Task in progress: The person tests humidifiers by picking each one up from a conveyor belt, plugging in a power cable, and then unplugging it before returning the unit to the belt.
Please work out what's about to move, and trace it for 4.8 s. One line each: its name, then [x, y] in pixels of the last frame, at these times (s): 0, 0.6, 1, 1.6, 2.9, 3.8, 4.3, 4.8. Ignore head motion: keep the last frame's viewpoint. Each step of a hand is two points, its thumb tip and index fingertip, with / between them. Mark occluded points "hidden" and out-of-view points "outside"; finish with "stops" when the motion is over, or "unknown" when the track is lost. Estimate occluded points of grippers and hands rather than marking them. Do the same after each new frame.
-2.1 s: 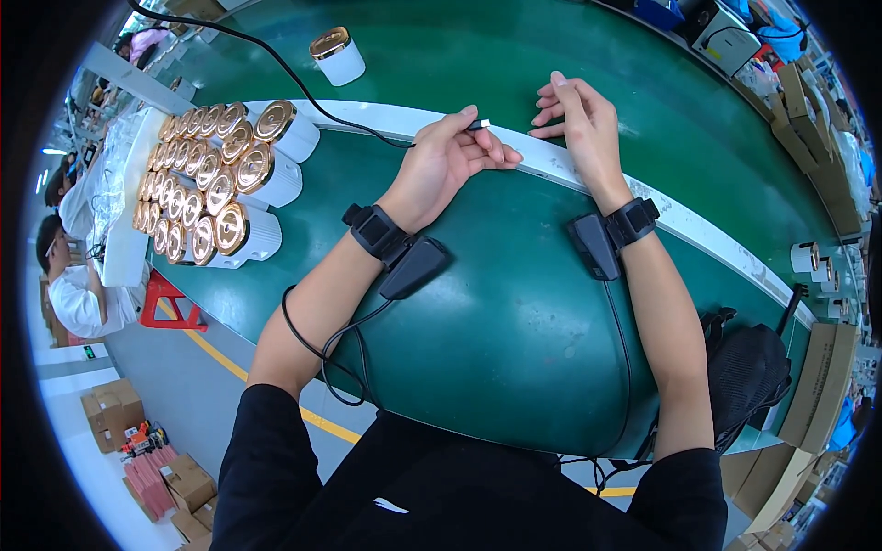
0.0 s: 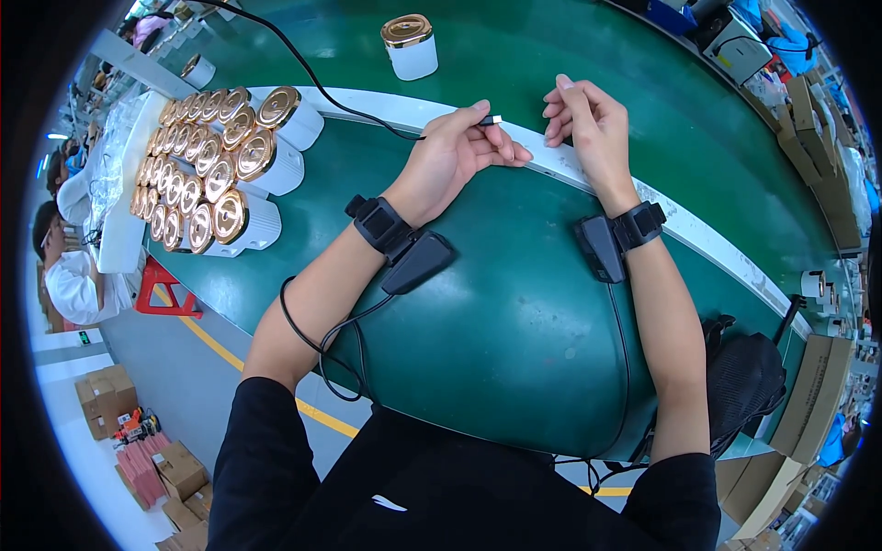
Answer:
black power cable: [335, 103] [334, 105] [297, 135] [312, 109] [372, 115] [391, 100] [398, 97] [378, 109]
white humidifier with gold lid: [411, 47] [411, 47] [411, 47] [411, 47] [551, 124] [542, 135] [536, 139] [534, 128]
left hand: [481, 101]/[494, 137] [483, 101]/[495, 137] [450, 95]/[472, 117] [429, 69]/[446, 78] [518, 138]/[525, 162] [524, 145]/[515, 181] [525, 138]/[517, 180] [516, 131]/[515, 168]
right hand: [561, 81]/[550, 104] [559, 83]/[547, 105] [556, 85]/[546, 103] [480, 62]/[511, 37] [565, 114]/[578, 84] [554, 117]/[566, 91] [576, 108]/[559, 96] [521, 133]/[567, 84]

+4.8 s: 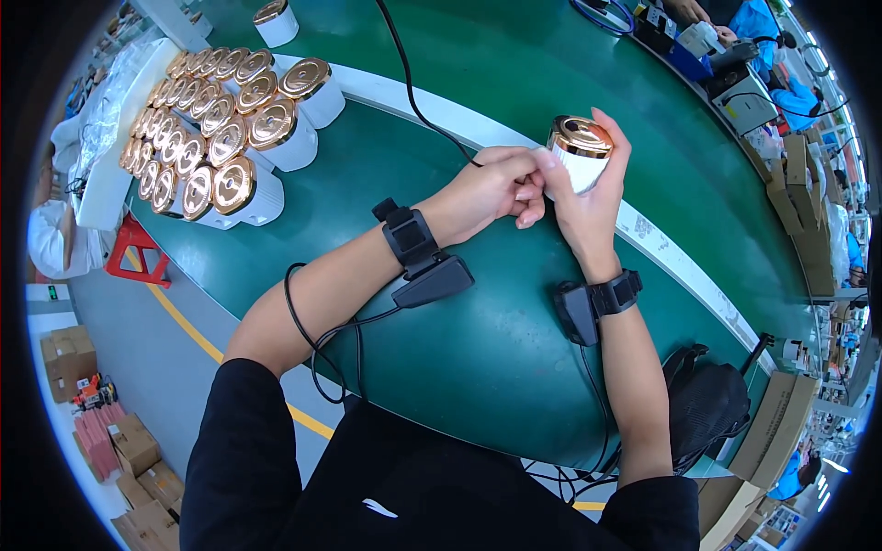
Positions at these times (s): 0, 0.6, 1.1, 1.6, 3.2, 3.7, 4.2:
black power cable: [412, 101] [397, 94] [408, 97] [403, 98] [391, 92] stops
white humidifier with gold lid: [577, 154] [570, 150] [567, 145] [595, 139] [670, 183] stops
left hand: [543, 149]/[536, 184] [528, 155]/[515, 175] [532, 154]/[516, 178] [525, 137]/[533, 165] [517, 116]/[524, 145] unknown
right hand: [548, 152]/[596, 114] [538, 151]/[585, 108] [541, 151]/[585, 101] [575, 136]/[621, 95] [541, 147]/[539, 145] stops

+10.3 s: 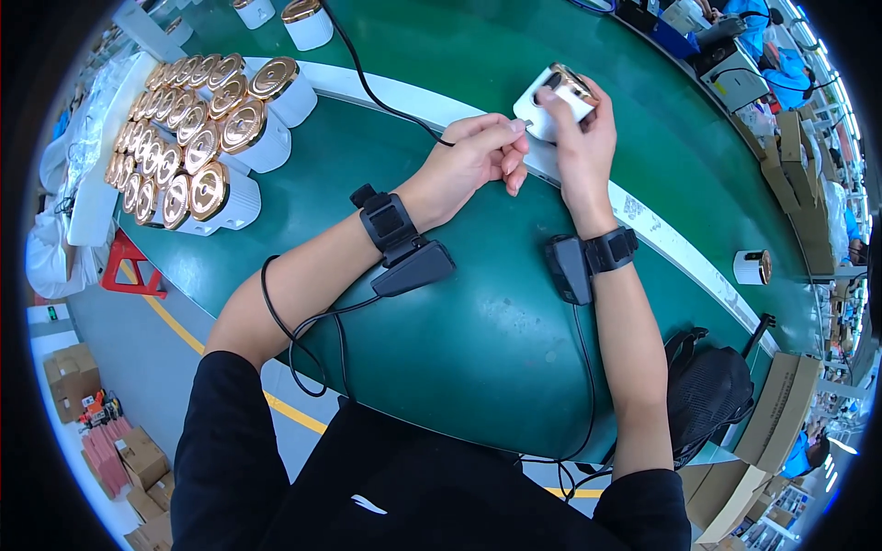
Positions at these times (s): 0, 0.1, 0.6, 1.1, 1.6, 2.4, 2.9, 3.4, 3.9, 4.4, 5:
black power cable: [371, 95] [376, 94] [382, 99] [379, 99] [377, 101] [381, 89] [387, 71] [411, 56] [398, 46] [439, 41] [391, 56]
white humidifier with gold lid: [554, 103] [570, 114] [552, 127] [559, 126] [553, 127] [542, 129] [538, 123] [519, 106] [533, 116] [539, 124] [706, 177]
left hand: [523, 123]/[517, 152] [526, 125]/[514, 157] [531, 133]/[517, 166] [528, 133]/[503, 166] [527, 132]/[501, 167] [522, 130]/[504, 172] [518, 128]/[504, 165] [514, 120]/[509, 151] [517, 115]/[512, 150] [533, 132]/[514, 165] [508, 110]/[502, 146]
right hand: [552, 97]/[578, 79] [583, 102]/[575, 81] [576, 101]/[570, 79] [568, 105]/[572, 81] [551, 112]/[570, 85] [559, 119]/[569, 94] [540, 117]/[564, 87] [517, 121]/[564, 80] [521, 126]/[567, 87] [548, 141]/[569, 100] [669, 99]/[699, 101]

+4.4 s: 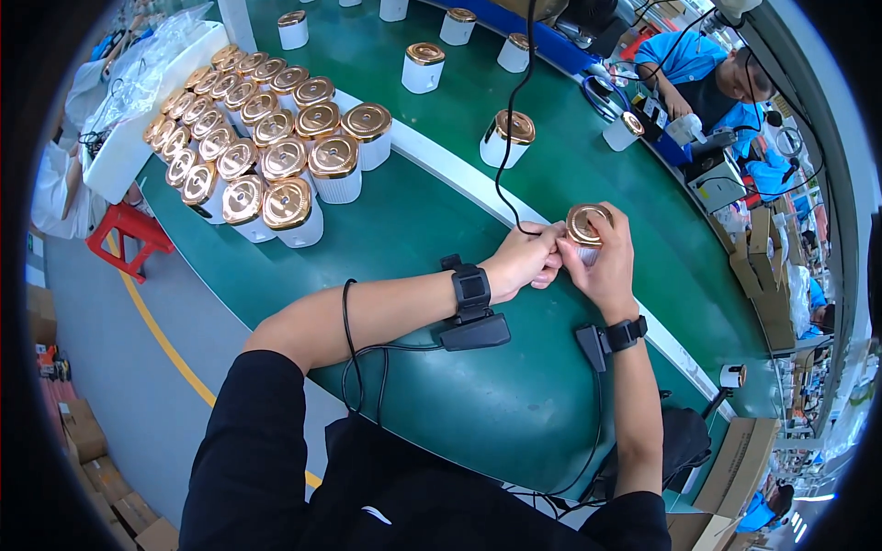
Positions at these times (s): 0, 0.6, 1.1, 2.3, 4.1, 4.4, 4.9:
black power cable: [509, 138] [468, 138] [466, 113] [489, 148] [481, 181] [478, 187] [501, 185]
white humidifier with gold lid: [587, 233] [683, 277] stops
white humidifier with gold lid: [623, 131] [623, 131] [658, 145] [597, 226] [582, 230] [574, 229] [588, 242]
left hand: [561, 228]/[545, 252] [547, 207]/[537, 235] [555, 212]/[549, 249] [565, 223]/[548, 256] [567, 235]/[547, 259] [567, 236]/[549, 263] [576, 247]/[555, 271]
right hand: [570, 236]/[593, 208] [661, 207]/[685, 210] [657, 162]/[636, 150] [590, 212]/[589, 194] [588, 228]/[604, 209] [593, 227]/[604, 208] [587, 250]/[614, 227]

